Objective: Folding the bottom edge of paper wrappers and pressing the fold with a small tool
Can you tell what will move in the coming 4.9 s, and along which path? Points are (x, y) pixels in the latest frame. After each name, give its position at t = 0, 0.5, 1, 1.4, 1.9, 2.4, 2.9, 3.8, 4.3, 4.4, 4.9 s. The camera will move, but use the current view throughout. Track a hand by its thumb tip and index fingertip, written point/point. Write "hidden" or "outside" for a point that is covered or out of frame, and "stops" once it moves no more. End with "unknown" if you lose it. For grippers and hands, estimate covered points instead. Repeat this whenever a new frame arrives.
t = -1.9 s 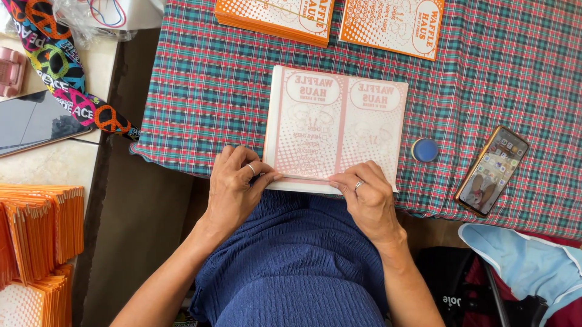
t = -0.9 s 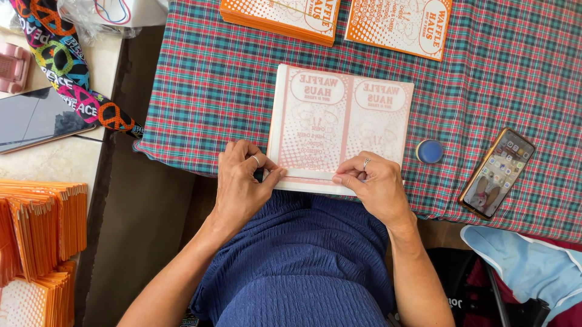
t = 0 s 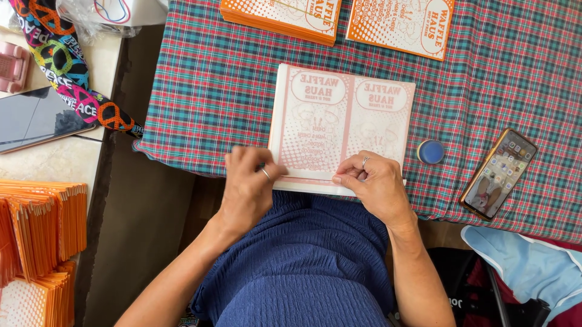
small round blue pressing tool: (431, 152) (431, 152) (431, 152) (431, 152) (431, 152) (431, 152) (432, 153) (361, 185) (369, 184) (369, 184) (347, 180)
left hand: (276, 170)/(283, 178) (295, 200)/(301, 182) (311, 214)/(328, 181) (310, 208)/(336, 181) (307, 198)/(345, 178) (304, 195)/(346, 178) (307, 197)/(344, 177) (305, 197)/(341, 175) (307, 199)/(344, 173) (300, 198)/(333, 173) (310, 202)/(315, 168)
right hand: (336, 179)/(337, 174) (343, 179)/(346, 179) (346, 181)/(352, 177) (360, 183)/(363, 183) (359, 182)/(368, 179) (372, 181)/(383, 178) (416, 161)/(435, 163) (348, 190)/(359, 177) (354, 190)/(365, 175) (358, 190)/(367, 175) (337, 188)/(345, 167)

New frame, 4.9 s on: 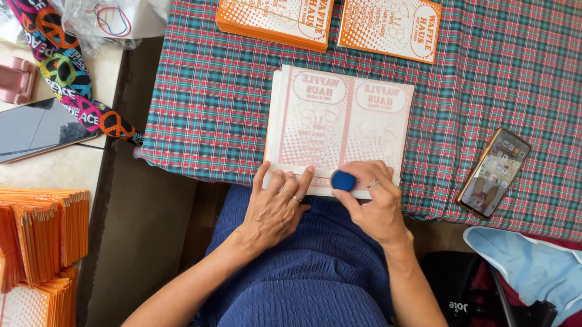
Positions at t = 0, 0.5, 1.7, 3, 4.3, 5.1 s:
small round blue pressing tool: (343, 181) (306, 172) hidden (235, 155) stops
left hand: (308, 204)/(312, 170) (319, 192)/(318, 169) (267, 163)/(271, 163) (306, 178)/(310, 172) (325, 185)/(330, 177) (348, 192)/(352, 182)
right hand: (333, 188)/(340, 168) (332, 187)/(335, 179) (334, 187)/(334, 180) (364, 166)/(361, 166) (368, 180)/(378, 172) (372, 185)/(375, 186)

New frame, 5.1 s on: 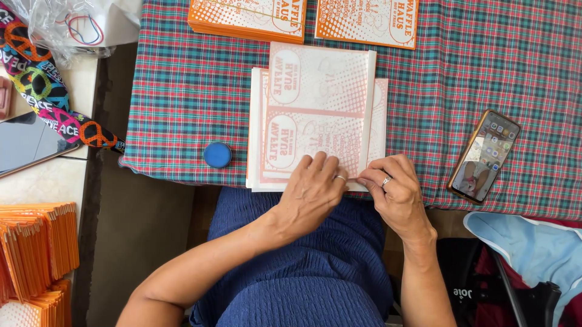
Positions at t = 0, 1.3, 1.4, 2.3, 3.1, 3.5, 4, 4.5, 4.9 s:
left hand: (335, 184)/(338, 174) (346, 171)/(342, 168) (346, 171)/(342, 168) (350, 173)/(344, 164) (303, 175)/(294, 165) (282, 169)/(269, 169) (277, 166)/(262, 167) (276, 164)/(263, 165) (276, 165)/(261, 170)
right hand: (357, 176)/(361, 177) (363, 171)/(367, 175) (362, 171)/(368, 175) (382, 178)/(377, 174) (344, 196)/(342, 178) (333, 195)/(333, 176) stops

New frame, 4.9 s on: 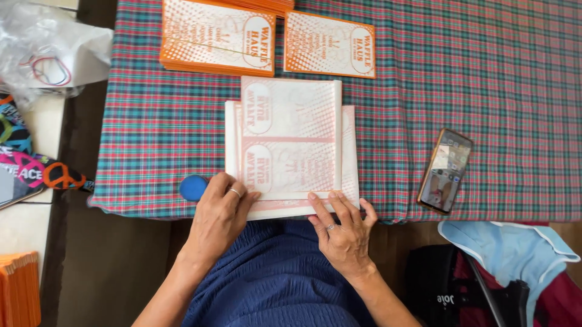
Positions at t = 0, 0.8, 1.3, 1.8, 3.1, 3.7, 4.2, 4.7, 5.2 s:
left hand: (256, 192)/(241, 198) (253, 213)/(265, 194) (274, 215)/(267, 196) (268, 211)/(268, 196) (229, 195)/(248, 180) (261, 193)/(248, 201) (260, 195)/(246, 195) (259, 201)/(271, 204) (264, 195)/(254, 194)
right hand: (312, 214)/(312, 197) (313, 216)/(315, 194) (497, 46)/(537, 18) (471, 55)/(477, 49) (312, 215)/(311, 197) (315, 206)/(313, 195) (314, 207)/(312, 195) (304, 219)/(302, 199) (305, 218)/(303, 200)

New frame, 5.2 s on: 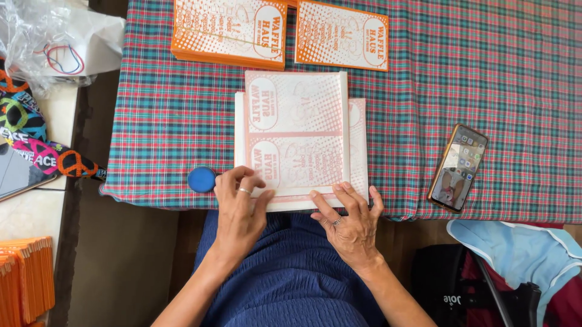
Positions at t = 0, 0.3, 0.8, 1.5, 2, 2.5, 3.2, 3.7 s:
small round blue pressing tool: (202, 180) (202, 180) (202, 180) (202, 180) hidden hidden (247, 185) (319, 196)
left hand: (271, 189)/(262, 189) (249, 191)/(257, 190) (248, 192)/(260, 191) (240, 192)/(251, 183) (287, 201)/(291, 191) (254, 194)/(249, 183) (261, 193)/(263, 184) (308, 216)/(299, 192)
right hand: (312, 214)/(310, 195) (313, 214)/(311, 194) (313, 214)/(312, 195) (313, 212)/(312, 194) (314, 212)/(314, 193) (314, 214)/(324, 193) (316, 216)/(338, 190) (302, 204)/(314, 194)

